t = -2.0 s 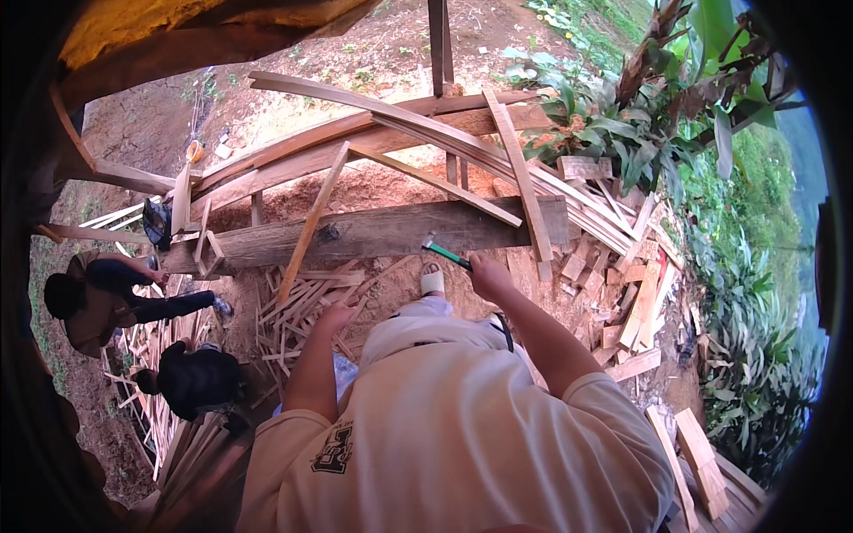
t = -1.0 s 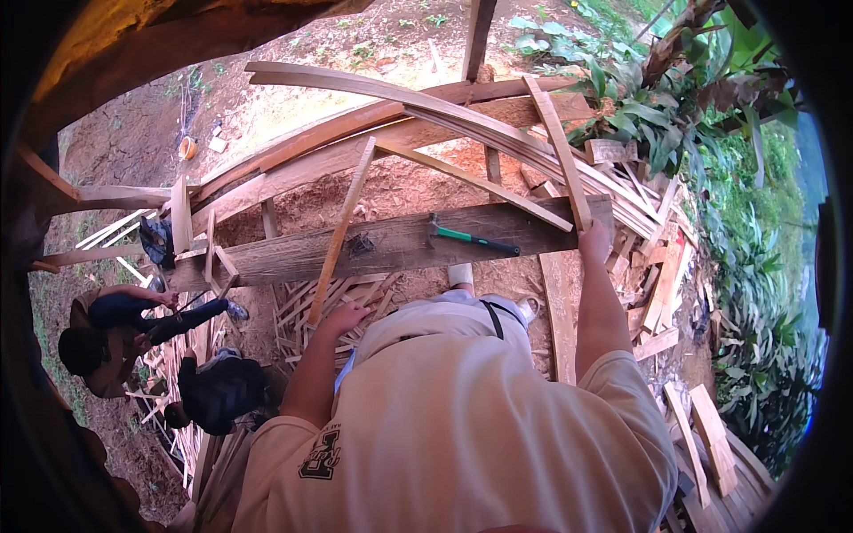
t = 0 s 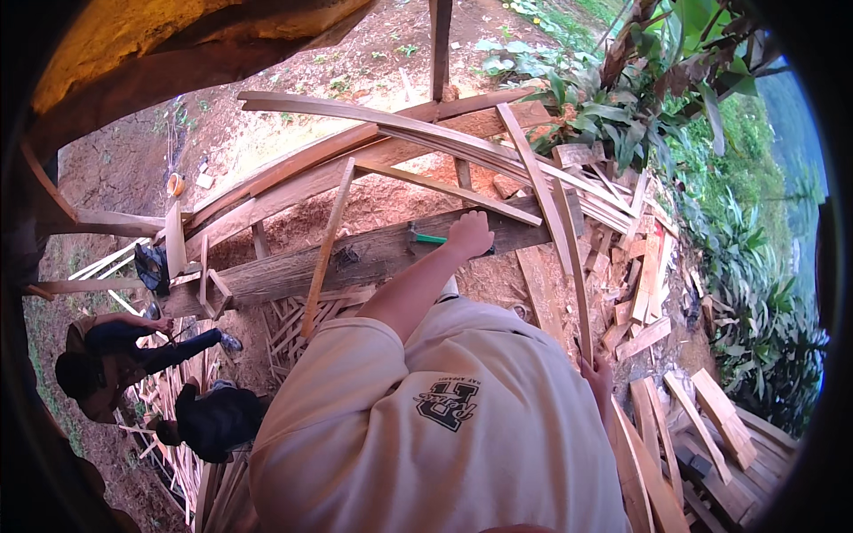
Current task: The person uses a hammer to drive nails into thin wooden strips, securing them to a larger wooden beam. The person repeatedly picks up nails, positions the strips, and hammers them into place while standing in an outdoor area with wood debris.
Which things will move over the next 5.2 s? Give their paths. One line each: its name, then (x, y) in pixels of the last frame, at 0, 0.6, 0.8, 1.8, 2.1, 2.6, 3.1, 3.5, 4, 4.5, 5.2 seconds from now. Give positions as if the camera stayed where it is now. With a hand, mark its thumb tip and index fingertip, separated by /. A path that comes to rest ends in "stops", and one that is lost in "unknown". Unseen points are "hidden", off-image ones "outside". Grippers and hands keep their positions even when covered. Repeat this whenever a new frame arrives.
straight wooden strip: (577, 273) (599, 342) (608, 343) hidden hidden hidden (597, 360) (611, 336) (519, 213) (447, 243) (358, 283)
L-shaped wooden frame: (386, 171) (394, 175) (387, 174) (378, 167) (383, 170) (402, 184) (383, 168) stops
left hand: (492, 235)/(480, 222) (495, 212)/(496, 207) (492, 211)/(493, 206) (435, 148)/(421, 133) (452, 166)/(445, 151) (501, 239)/(500, 232) (490, 203)/(492, 201) (488, 208)/(489, 198) (520, 180)/(507, 180) (448, 228)/(430, 226) (287, 276)/(295, 276)
right hand: (579, 360)/(581, 365) (575, 431)/(570, 438) (584, 427)/(579, 436) (586, 354)/(584, 362) (583, 357)/(582, 365) (586, 385)/(582, 393) (575, 425)/(570, 432) (588, 414)/(585, 419) (560, 311)/(573, 291) (516, 323)/(521, 294) (497, 296)/(508, 274)

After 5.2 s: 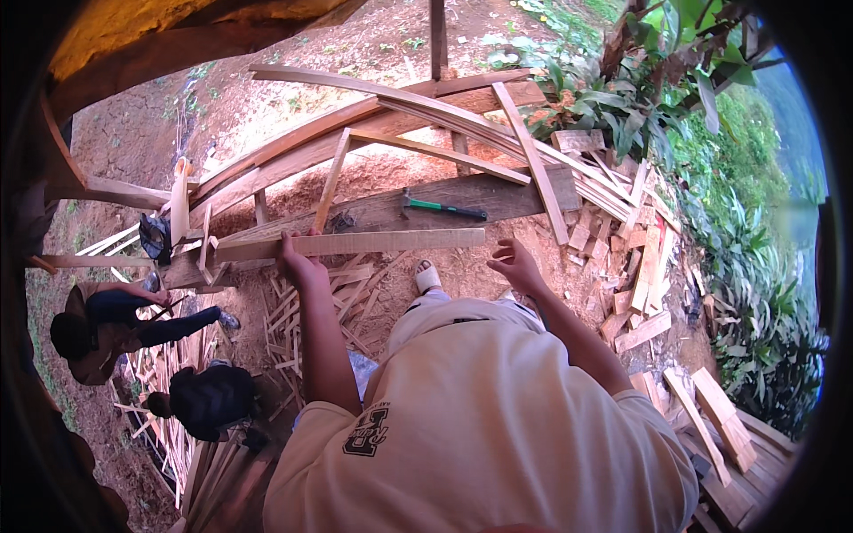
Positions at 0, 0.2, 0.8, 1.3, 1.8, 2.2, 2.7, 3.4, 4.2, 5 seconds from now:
green and black claw hammer: (437, 207) (437, 207) (437, 207) (437, 207) (437, 207) (437, 207) (440, 211) (553, 268) (597, 324) (583, 291)
straight wooden strip: (349, 243) (298, 269) (284, 341) (345, 335) (352, 337) (366, 301) (366, 323) (458, 245) (424, 232) (415, 232)
left hand: (281, 231)/(289, 234) (242, 255)/(245, 258) (288, 329)/(281, 326) (351, 357)/(344, 352) (354, 358)/(346, 354) (366, 321)/(361, 315) (401, 307)/(389, 295) (508, 249)/(494, 226) (475, 233)/(471, 214) (465, 231)/(461, 214)
right hand: (487, 263)/(500, 243) (469, 267)/(476, 258) (385, 216)/(384, 212) (386, 215)/(388, 213) (385, 222)/(385, 216) (445, 240)/(441, 239) (463, 226)/(471, 209) (567, 289)/(575, 285) (591, 350)/(599, 358) (581, 323)/(588, 328)

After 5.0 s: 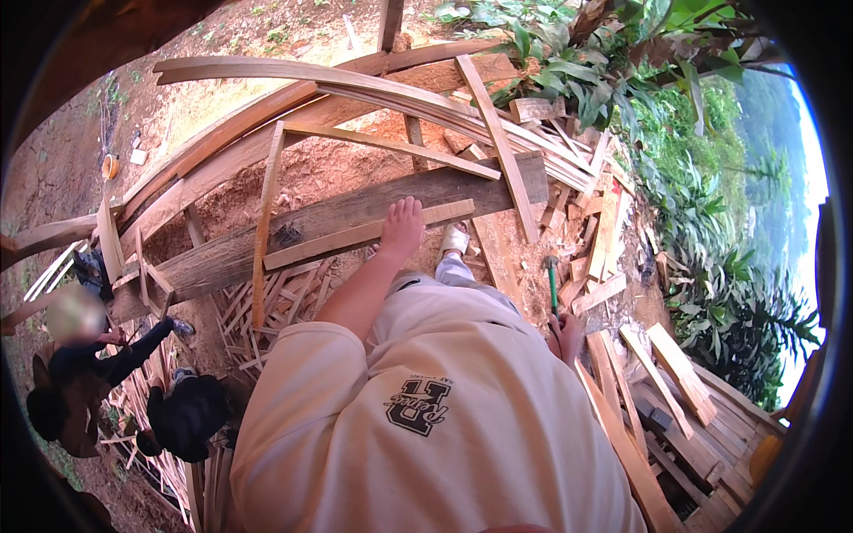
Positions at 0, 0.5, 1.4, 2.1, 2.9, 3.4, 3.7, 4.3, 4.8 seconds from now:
green and black claw hammer: (553, 290) (450, 227) (427, 275) (522, 292) (528, 327) (532, 331) (533, 330) (531, 327) (527, 324)
left hand: (423, 226)/(418, 208) (450, 250)/(460, 239) (408, 287)/(406, 281) (419, 251)/(423, 243) (451, 189)/(447, 189) (448, 189)/(444, 186) (451, 190)/(447, 188) (456, 193)/(450, 193) (457, 193)/(450, 193)
right hand: (549, 317)/(555, 319) (453, 251)/(448, 253) (434, 289)/(430, 292) (513, 299)/(511, 301) (520, 345)/(519, 350) stops

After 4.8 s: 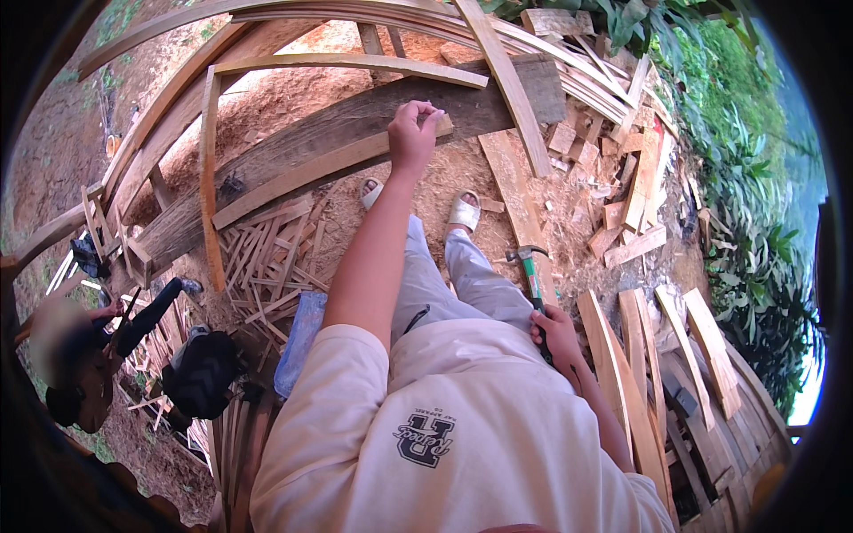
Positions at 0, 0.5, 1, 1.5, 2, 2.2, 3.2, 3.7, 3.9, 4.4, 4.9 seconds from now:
green and black claw hammer: (536, 289) (539, 288) (537, 292) (517, 225) (482, 141) (485, 136) (478, 149) (514, 165) (502, 150) (493, 140) (496, 140)
left hand: (442, 113)/(433, 113) (443, 111)/(434, 112) (442, 111)/(433, 113) (444, 113)/(439, 111) (451, 117)/(444, 113) (451, 118)/(445, 113) (451, 121)/(444, 119) (455, 137)/(450, 96) (458, 134)/(453, 106) stops
right hand: (535, 314)/(534, 319) (537, 312)/(537, 319) (536, 314)/(534, 321) (527, 269)/(529, 261) (500, 190)/(503, 179) (498, 192)/(502, 178) (498, 201)/(504, 187) (523, 214)/(525, 201) (512, 204)/(514, 190) (508, 195)/(512, 174) (506, 197)/(512, 175)

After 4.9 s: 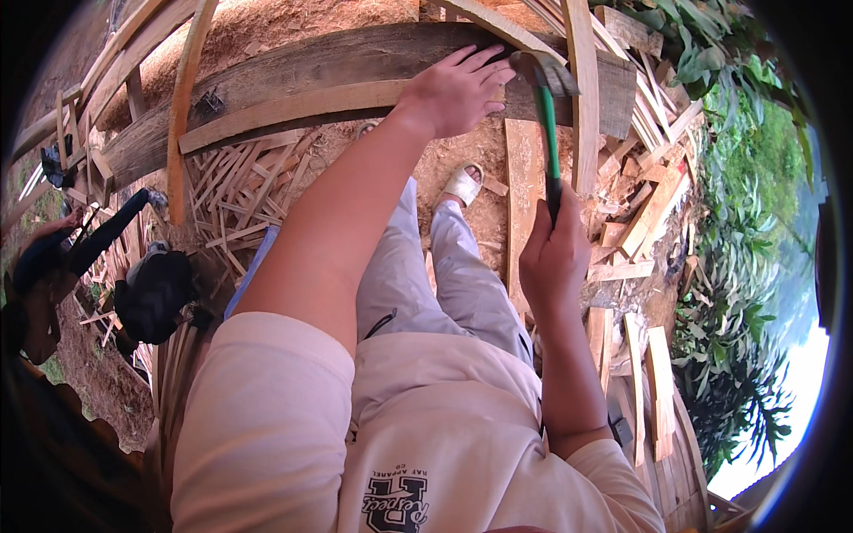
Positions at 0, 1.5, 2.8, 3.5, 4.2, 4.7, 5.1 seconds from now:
green and black claw hammer: (549, 133) (529, 122) (546, 107) (584, 108) (689, 119) (646, 133) (739, 163)
left hand: (497, 103)/(500, 73) (497, 106)/(504, 75) (484, 106)/(476, 40) unknown
right hand: (538, 203)/(554, 180) (538, 198)/(546, 188) (565, 192)/(572, 200) (558, 197)/(568, 198) (593, 207)/(596, 202) (578, 195)/(578, 204) (644, 215)/(631, 210)

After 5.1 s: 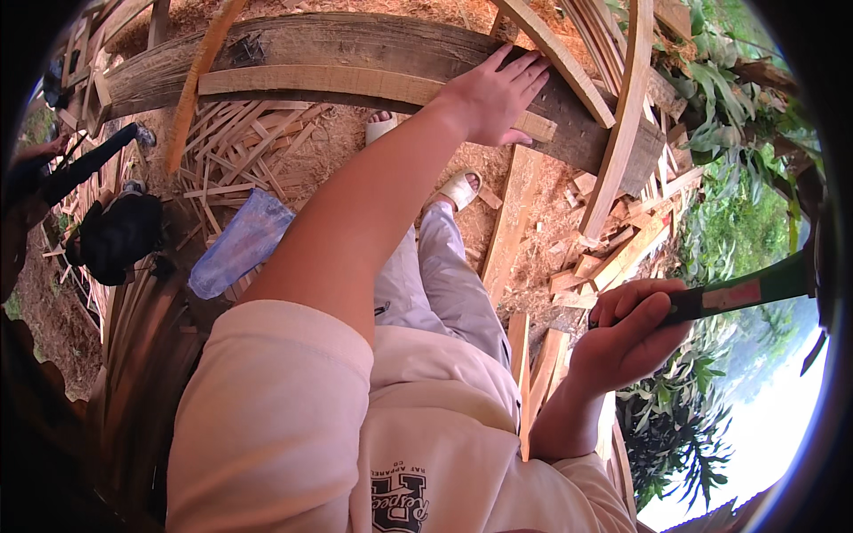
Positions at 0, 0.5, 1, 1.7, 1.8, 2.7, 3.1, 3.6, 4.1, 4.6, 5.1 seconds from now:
green and black claw hammer: (746, 290) (566, 298) (565, 279) (479, 88) (480, 83) (486, 88) stops
straight wooden strip: (378, 83) (396, 81) (328, 109) (97, 226) (105, 225) (223, 174) (192, 238) (201, 313) (333, 307) (345, 311) (288, 347)
L-shaped wooden frame: (227, 16) (227, 16) (227, 16) (227, 16) (227, 16) hidden hidden hidden outside (549, 254) (531, 184)
left hand: (526, 134)/(542, 74) (507, 126)/(516, 97) (398, 129)/(407, 110) (121, 223)/(105, 218) (129, 229)/(119, 210) (227, 193)/(219, 179) (223, 197)/(218, 178) (226, 322)/(216, 318) (329, 342)/(329, 320) (351, 335)/(350, 299) (378, 316)/(370, 285)
right hand: (657, 286)/(646, 278) (538, 332)/(539, 334) (532, 302)/(533, 305) (489, 115)/(496, 104) (490, 114)/(498, 100) (675, 63)/(703, 50) unknown

